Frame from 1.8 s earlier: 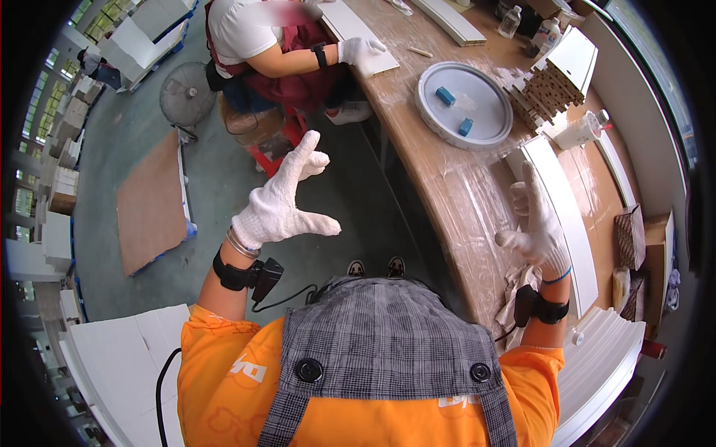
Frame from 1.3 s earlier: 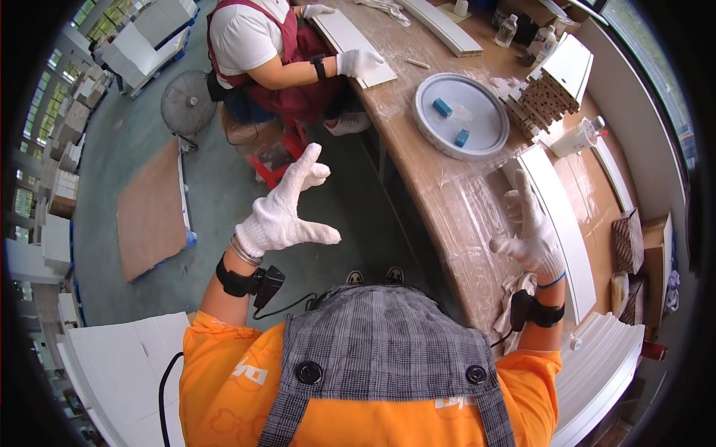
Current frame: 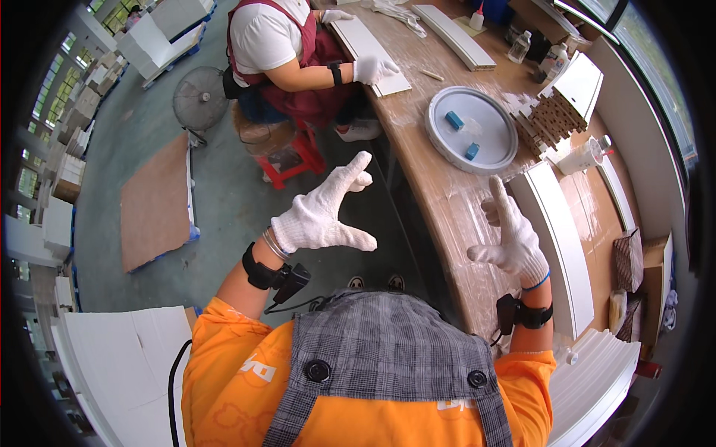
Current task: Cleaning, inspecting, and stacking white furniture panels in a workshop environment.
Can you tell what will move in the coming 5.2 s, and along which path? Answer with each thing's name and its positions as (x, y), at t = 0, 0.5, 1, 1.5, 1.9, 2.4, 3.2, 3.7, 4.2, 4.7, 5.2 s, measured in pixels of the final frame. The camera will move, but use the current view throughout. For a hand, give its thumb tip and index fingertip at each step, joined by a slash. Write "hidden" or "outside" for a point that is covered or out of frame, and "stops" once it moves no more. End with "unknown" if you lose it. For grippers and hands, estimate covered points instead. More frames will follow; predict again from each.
right hand: (466, 262)/(498, 176) (468, 262)/(497, 177) (506, 255)/(532, 166) (503, 252)/(529, 169) (500, 247)/(529, 170) (456, 260)/(447, 264) (435, 264)/(438, 279) (431, 267)/(433, 279) stops

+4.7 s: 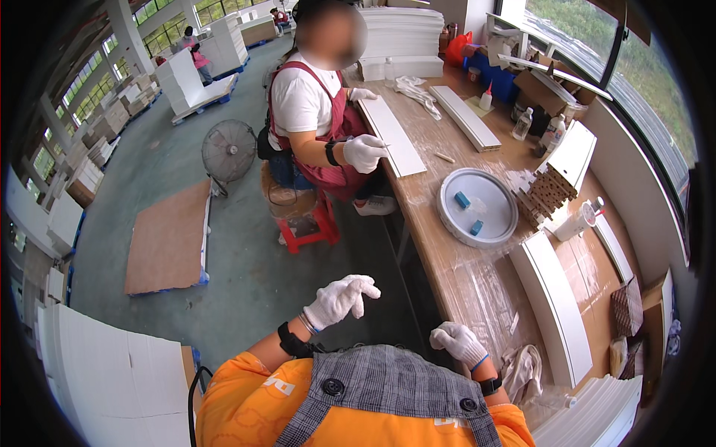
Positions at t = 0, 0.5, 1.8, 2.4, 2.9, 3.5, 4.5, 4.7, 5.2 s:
left hand: (358, 284)/(374, 289) (362, 288)/(374, 291) (366, 305)/(356, 220) (372, 309)/(366, 227) unknown
right hand: (435, 332)/(436, 343) (434, 332)/(435, 343) (463, 319)/(492, 238) (457, 321)/(485, 242) (457, 323)/(483, 243) (456, 322)/(480, 246) (571, 361)/(581, 376) (570, 363)/(577, 379) (566, 359)/(571, 371)

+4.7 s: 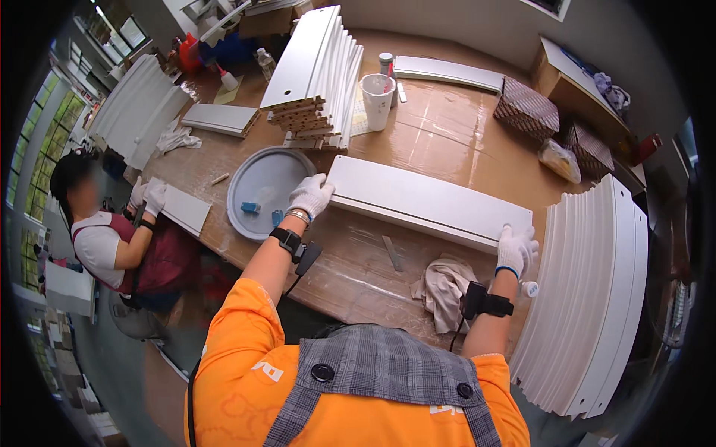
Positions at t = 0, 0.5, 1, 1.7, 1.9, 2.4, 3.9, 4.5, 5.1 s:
white grooved furniture panel: (434, 201) (413, 207) (315, 264) (253, 383) (259, 393) (282, 378) (293, 373) stops
beige cleaning rag: (444, 289) (444, 289) (444, 289) (290, 389) (270, 382) (268, 381) (334, 331) stops
left hand: (330, 183)/(325, 181) (292, 177)/(297, 181) (165, 309)/(175, 293) (217, 397)/(225, 382) (212, 407)/(223, 392) (213, 404)/(237, 392) (229, 408)/(240, 396) stops
right hand: (504, 227)/(530, 230) (494, 232)/(515, 232) (464, 258)/(480, 235) (301, 398)/(284, 371) (265, 396)/(246, 389) (269, 404)/(249, 393) (328, 345)/(326, 325) stops

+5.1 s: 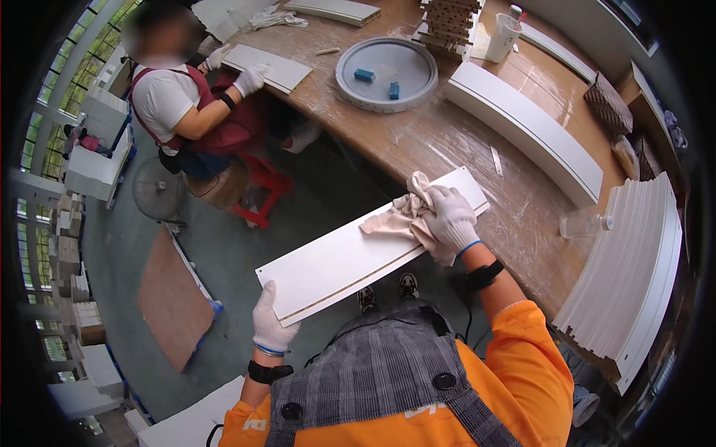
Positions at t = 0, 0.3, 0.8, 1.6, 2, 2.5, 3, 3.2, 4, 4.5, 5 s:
white grooved furniture panel: (371, 246) (373, 248) (365, 253) (364, 249) (368, 244) (371, 238) (369, 238) (368, 238) (370, 241) (368, 238) (355, 243)
beige cleaning rag: (412, 216) (414, 217) (444, 192) (457, 198) (461, 214) (483, 210) (480, 197) (481, 203) (482, 203) (484, 206) (372, 228)
left hand: (266, 283)/(285, 272) (268, 284)/(286, 273) (274, 286)/(292, 276) (278, 283)/(294, 273) (264, 281)/(284, 269) (263, 281)/(280, 270) (273, 282)/(281, 271) (273, 281)/(280, 272) (274, 284)/(279, 272) (273, 280)/(280, 271) (252, 264)/(282, 252)
right hand: (419, 223)/(424, 202) (418, 220)/(424, 199) (452, 182)/(461, 163) (463, 184)/(466, 167) (477, 199)/(479, 184) (480, 198)/(470, 175) (476, 186)/(463, 163) (475, 189)/(463, 167) (475, 191)/(465, 167) (484, 190)/(475, 172) (366, 231)/(363, 198)

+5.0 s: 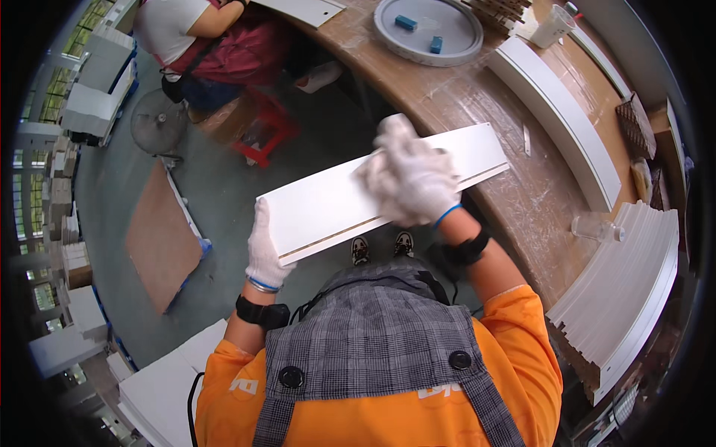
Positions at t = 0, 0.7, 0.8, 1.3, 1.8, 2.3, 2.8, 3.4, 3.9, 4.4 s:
white grooved furniture panel: (375, 192) (368, 192) (378, 189) (382, 170) (388, 177) stops
beige cleaning rag: (394, 179) (297, 239) (318, 226) (548, 205) (560, 219) stops
thin metal scraper blade: (527, 140) (527, 140) (527, 140) (527, 140) (513, 130) (499, 151) (490, 152) (455, 167) (461, 164) (391, 203)
left hand: (257, 202)/(291, 192) (245, 201)/(289, 183) (248, 200)/(289, 183) (260, 196)/(287, 187) (261, 211)/(286, 203) (270, 214)/(289, 207) (270, 214)/(289, 206) (270, 213)/(289, 205) (272, 211)/(291, 204) (275, 209)/(300, 200)
right hand: (389, 181)/(391, 145) (310, 255)/(277, 221) (329, 251)/(300, 223) (559, 186)/(571, 170) (517, 139)/(521, 141) (505, 160)/(505, 152) (499, 162)/(496, 145) (472, 177)/(465, 160) (464, 184)/(462, 162) (423, 209)/(414, 182)

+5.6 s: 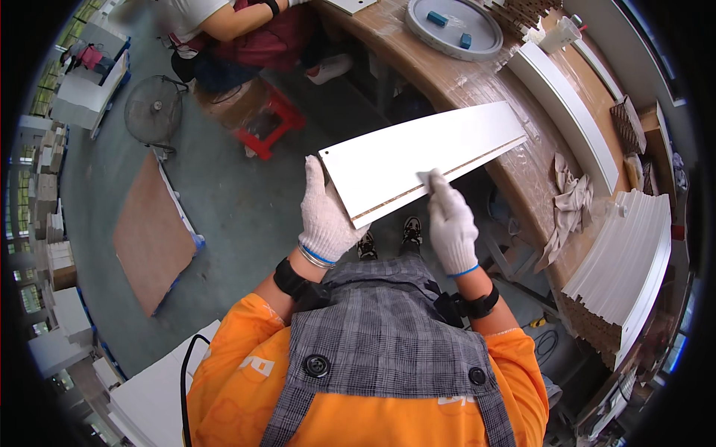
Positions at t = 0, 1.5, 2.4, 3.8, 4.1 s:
white grooved furniture panel: (428, 155) (438, 157) (450, 179) (440, 187) (441, 184)
thin metal scraper blade: (425, 180) (413, 164) (537, 155) (521, 140) (520, 139)
left hand: (304, 157)/(363, 149) (332, 196)/(349, 191) (349, 198)/(327, 153) (347, 203)/(341, 189) (348, 202)/(342, 187)
right hand: (421, 201)/(417, 173) (431, 150)/(423, 158) (537, 162)/(535, 162) (521, 154)/(521, 142) (518, 156)/(519, 141)

